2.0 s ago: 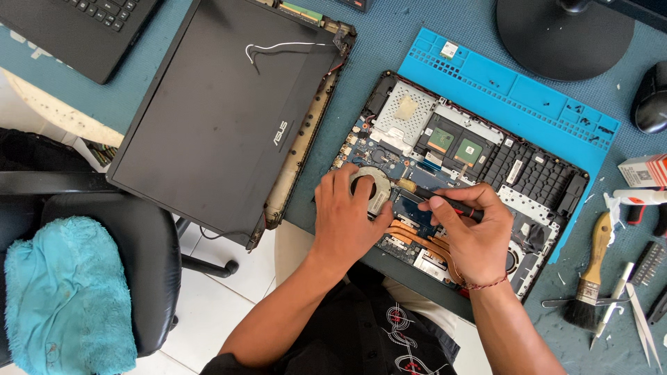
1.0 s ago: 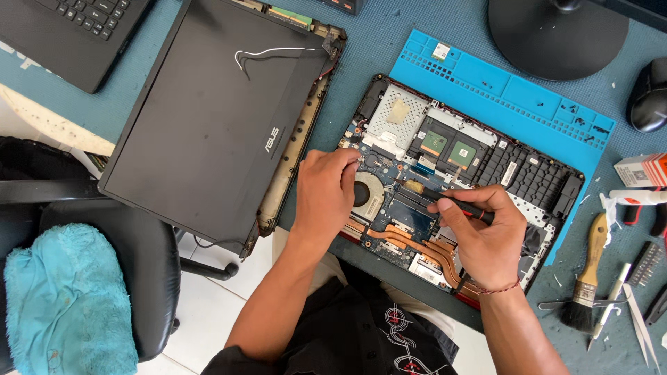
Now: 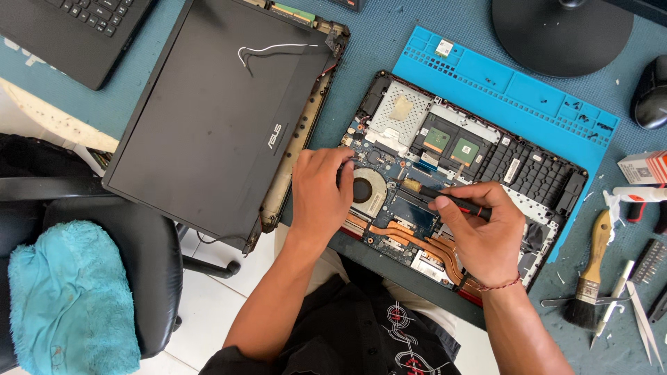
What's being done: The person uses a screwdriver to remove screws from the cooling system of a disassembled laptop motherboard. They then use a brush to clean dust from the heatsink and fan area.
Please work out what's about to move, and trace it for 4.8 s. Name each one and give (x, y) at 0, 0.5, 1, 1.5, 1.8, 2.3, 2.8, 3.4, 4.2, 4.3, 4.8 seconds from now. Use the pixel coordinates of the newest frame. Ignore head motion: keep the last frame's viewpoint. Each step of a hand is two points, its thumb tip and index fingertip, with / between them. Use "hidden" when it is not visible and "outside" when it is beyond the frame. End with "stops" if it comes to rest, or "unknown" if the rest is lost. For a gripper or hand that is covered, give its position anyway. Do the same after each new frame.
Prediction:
black and red screwdriver: (444, 198) (446, 198) (447, 199) (447, 199) (449, 199) (439, 192) (427, 186) (414, 183) (393, 182) (397, 180) (398, 175)
left hand: (349, 163)/(353, 155) (348, 171)/(352, 160) (346, 172)/(349, 160) (345, 172)/(357, 165) (346, 168)/(357, 157) (394, 218)/(390, 199) (381, 215)/(386, 192) (379, 215)/(385, 191) (381, 219)/(392, 194) stops
right hand: (441, 200)/(453, 195) (442, 198)/(454, 193) (442, 198)/(455, 194) (443, 200)/(454, 194) (444, 199)/(457, 194) (445, 192)/(450, 187) (429, 189)/(438, 179) (413, 188)/(420, 176) (408, 186)/(411, 174) (412, 187)/(424, 172) (407, 179)/(419, 163)

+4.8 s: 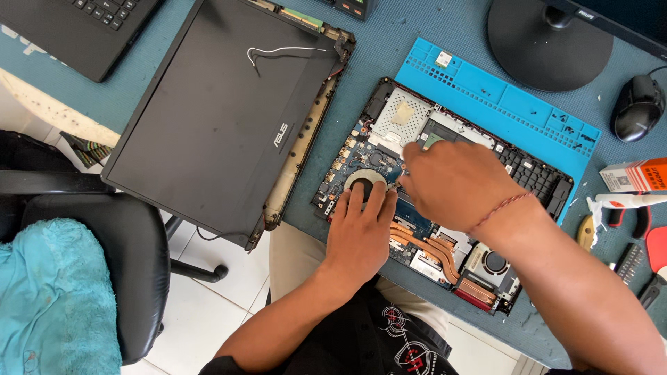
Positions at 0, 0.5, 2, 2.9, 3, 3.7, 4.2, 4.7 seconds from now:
black and red screwdriver: (404, 175) hidden hidden hidden hidden (406, 182) (449, 220) (429, 289)
left hand: (381, 219)/(395, 193) (382, 218)/(395, 193) (378, 217)/(395, 191) (381, 219)/(395, 194) (381, 221)/(395, 195) (386, 216)/(395, 192) (395, 238)/(390, 210) (388, 286)/(392, 282)
right hand: (414, 178)/(424, 164) (414, 180)/(429, 168) (415, 187)/(417, 169) (410, 187)/(415, 162) (410, 183)/(417, 159) (413, 187)/(425, 162) (449, 224)/(450, 216) (427, 290)/(427, 283)

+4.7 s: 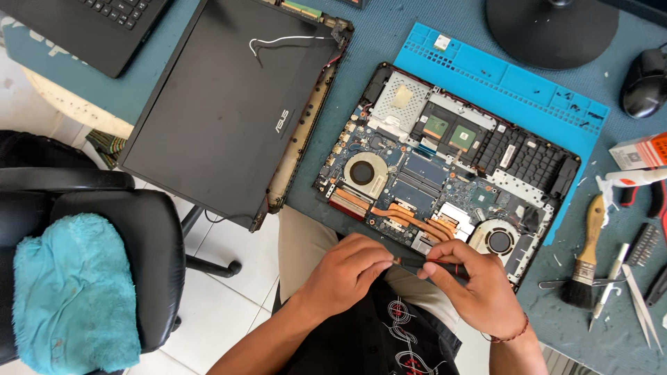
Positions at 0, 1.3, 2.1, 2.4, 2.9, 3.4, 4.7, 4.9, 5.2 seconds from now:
black and red screwdriver: (429, 267) (433, 259) (424, 268) (418, 264) (414, 254) (414, 173) (348, 158) (349, 159) (343, 159)
left hand: (386, 261)/(390, 258) (377, 255)/(365, 242) (376, 267)/(360, 259) (372, 264)/(354, 256) (367, 253)/(349, 247) (360, 210)/(346, 187) (355, 204)/(349, 181) stops
right hand: (427, 267)/(427, 262) (446, 264)/(443, 254) (438, 264)/(433, 265) (423, 270)/(424, 255) (422, 255)/(423, 253) (424, 180)/(433, 165) (353, 157)/(354, 152) (353, 159)/(355, 150) (346, 159)/(347, 153)

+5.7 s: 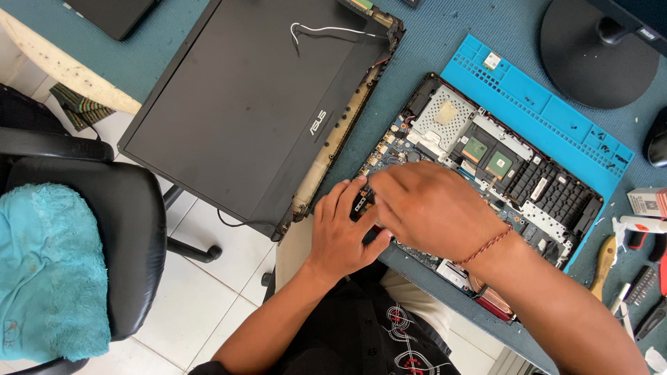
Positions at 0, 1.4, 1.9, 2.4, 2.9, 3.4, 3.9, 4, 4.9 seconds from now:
right hand: (373, 196)/(385, 196) (400, 199)/(405, 193) (390, 203)/(399, 181) (398, 211)/(401, 190) stops

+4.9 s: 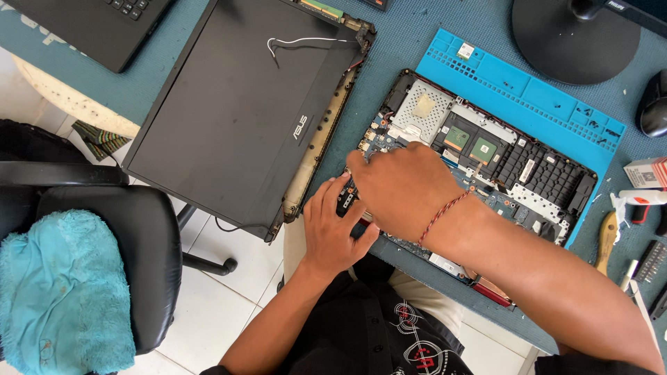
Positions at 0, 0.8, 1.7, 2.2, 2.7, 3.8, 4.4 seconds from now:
black and red screwdriver: hidden hidden hidden hidden (546, 245) (545, 269) (546, 264)
left hand: (378, 222)/(367, 204) (380, 222)/(366, 206) (377, 224)/(367, 205) (381, 223)/(370, 202) (392, 209)/(376, 186) (403, 206)/(388, 167) (428, 220)/(415, 187)
right hand: (377, 203)/(377, 180) (376, 191)/(375, 177) (374, 187)/(374, 180) (379, 197)/(377, 177) (563, 259)/(571, 258) (512, 275)/(535, 270) (502, 277)/(546, 255)

